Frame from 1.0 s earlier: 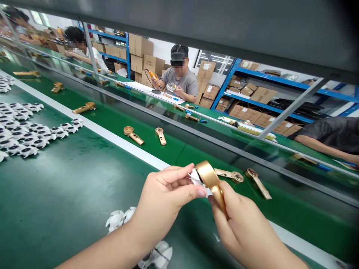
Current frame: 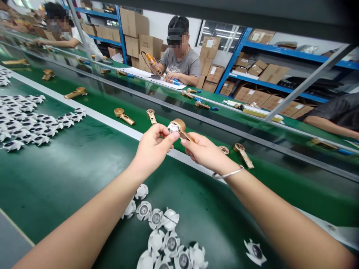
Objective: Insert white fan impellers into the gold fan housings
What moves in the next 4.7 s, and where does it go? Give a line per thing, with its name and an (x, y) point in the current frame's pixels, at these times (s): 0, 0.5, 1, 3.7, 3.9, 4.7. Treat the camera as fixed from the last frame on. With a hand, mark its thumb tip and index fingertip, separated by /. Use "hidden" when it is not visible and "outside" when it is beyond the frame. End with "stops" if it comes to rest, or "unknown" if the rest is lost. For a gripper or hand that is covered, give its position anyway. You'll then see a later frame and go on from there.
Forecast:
gold fan housing: (181, 129) (184, 139) (96, 111) stops
gold fan housing: hidden hidden (355, 202) hidden hidden (159, 158)
white fan impeller: (141, 191) (143, 189) (145, 188) (56, 131) (94, 141) (98, 146)
left hand: (178, 131)/(170, 136) (159, 176)/(147, 173) (149, 188)/(142, 185) (116, 145)/(127, 145) (137, 158)/(138, 147) (144, 162)/(140, 149)
right hand: (182, 138)/(188, 146) (180, 147)/(184, 143) (219, 212)/(211, 210) unknown

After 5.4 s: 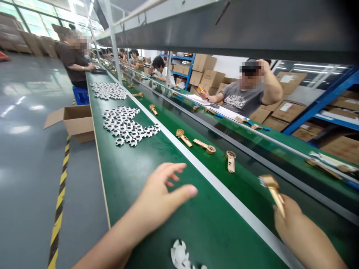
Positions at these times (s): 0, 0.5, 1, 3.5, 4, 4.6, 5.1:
gold fan housing: (274, 192) (236, 179) stops
gold fan housing: (204, 146) (204, 146) (202, 150) (188, 123) (200, 139) stops
gold fan housing: (231, 161) (231, 161) (231, 161) hidden (207, 180) (231, 194) (224, 193)
white fan impeller: hidden hidden hidden (150, 158) (169, 173) (220, 206) (218, 205)
left hand: (193, 185)/(181, 165) (124, 143)/(116, 141) (124, 149)/(119, 146) (149, 161)/(155, 152) (169, 175)/(174, 173) (231, 215)/(204, 172) (226, 210)/(202, 174)
right hand: (271, 207)/(272, 203) (209, 151)/(213, 144) (205, 158)/(205, 152) (184, 128)/(187, 126) (206, 188)/(206, 177) (243, 204)/(237, 199) (241, 204)/(231, 196)

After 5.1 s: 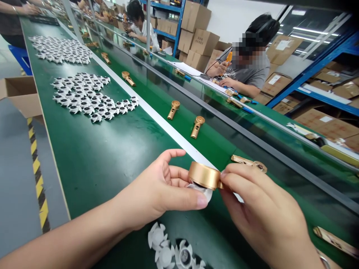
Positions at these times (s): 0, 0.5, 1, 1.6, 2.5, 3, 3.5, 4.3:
gold fan housing: (210, 177) (200, 177) (200, 190) (194, 133) (185, 128) (187, 121) (173, 113) (140, 75)
gold fan housing: (250, 163) (250, 163) (250, 163) (250, 163) hidden hidden hidden (169, 166)
white fan impeller: (201, 192) (198, 193) (207, 207) (189, 135) (185, 114) (182, 109) hidden hidden
white fan impeller: hidden hidden hidden hidden hidden hidden (93, 124) (145, 162)
left hand: (210, 203)/(185, 156) (204, 196)/(188, 164) (211, 220)/(193, 174) (104, 120)/(96, 112) (99, 124)/(96, 120) (100, 124)/(94, 120) (102, 124)/(96, 125) (145, 168)/(155, 148)
right hand: (227, 186)/(218, 180) (205, 194)/(207, 163) (205, 205)/(199, 190) (185, 139)/(191, 139) (185, 104)/(179, 122) (183, 98)/(177, 111) (173, 106)/(177, 104) (186, 171)/(185, 147)

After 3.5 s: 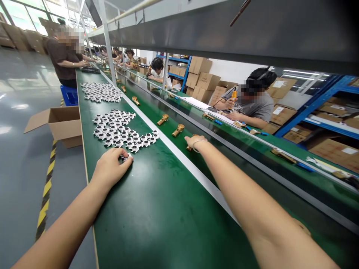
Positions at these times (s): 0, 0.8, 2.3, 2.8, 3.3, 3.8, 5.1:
gold fan housing: (190, 146) (177, 126) stops
gold fan housing: hidden (205, 206) (207, 258) (193, 149) (162, 121) stops
gold fan housing: (302, 226) (302, 226) (302, 226) (250, 188) (219, 165) (214, 233) (227, 267)
white fan impeller: (125, 158) (186, 212) (202, 259) hidden hidden hidden hidden
white fan impeller: hidden hidden hidden hidden (131, 163) (164, 189) (236, 258)
left hand: (132, 158)/(126, 159) (189, 220)/(193, 196) (199, 259)/(211, 235) (141, 156)/(135, 150) (144, 163)/(134, 161) (169, 194)/(164, 186) outside/(240, 243)
right hand: (191, 140)/(194, 138) (229, 227)/(219, 196) outside/(194, 226) (199, 141)/(202, 140) (223, 171)/(223, 168) (237, 247)/(221, 210) outside/(228, 211)

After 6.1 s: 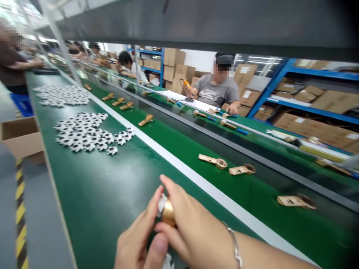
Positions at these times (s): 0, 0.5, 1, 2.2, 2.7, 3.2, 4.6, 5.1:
gold fan housing: (168, 211) hidden (175, 132) (18, 91) (85, 81) (108, 77) stops
gold fan housing: (213, 161) (213, 161) (213, 161) (213, 161) (213, 161) (168, 137) (140, 172) (140, 158)
white fan impeller: (162, 203) (173, 208) (182, 140) (126, 141) hidden hidden hidden hidden
white fan impeller: (112, 150) (112, 150) (112, 150) (112, 150) (109, 154) hidden (133, 148) (133, 146)
left hand: (155, 239)/(153, 197) outside/(167, 212) (185, 198)/(165, 149) (67, 165)/(69, 162) (105, 155)/(110, 148) unknown
right hand: (158, 227)/(159, 179) (180, 224)/(176, 180) (176, 135)/(176, 140) (120, 132)/(133, 136) (145, 114)/(151, 113) (164, 134)/(164, 130) (135, 155)/(147, 148) (133, 151)/(147, 141)

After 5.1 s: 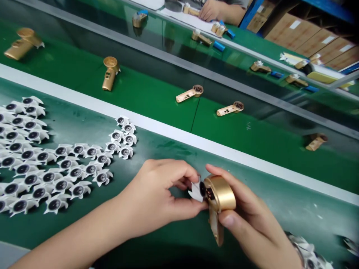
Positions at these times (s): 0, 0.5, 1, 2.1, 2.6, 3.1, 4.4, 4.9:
gold fan housing: (218, 203) (214, 195) (199, 181) (212, 101) stops
gold fan housing: (190, 93) (190, 93) (190, 93) (133, 76) (42, 90) (105, 113) (93, 64) (84, 66)
gold fan housing: (231, 109) (231, 109) (231, 109) (231, 109) (231, 109) (231, 109) (231, 109) (145, 54)
white fan impeller: (197, 191) (201, 192) (193, 169) hidden hidden hidden hidden hidden
white fan impeller: hidden hidden hidden (130, 128) (122, 118) (116, 122) hidden hidden
left hand: (203, 204)/(199, 190) (210, 208)/(209, 183) (190, 177)/(197, 153) (130, 77)/(129, 77) (68, 112)/(79, 115) (102, 139)/(116, 117) (100, 83)/(95, 71) (148, 78)/(145, 70)
right hand: (220, 216)/(213, 170) (215, 207)/(215, 168) (198, 178)/(207, 154) (122, 127)/(125, 121) (131, 115)/(129, 122) (130, 117)/(130, 109) (131, 129)/(134, 127) (132, 126)/(135, 121)

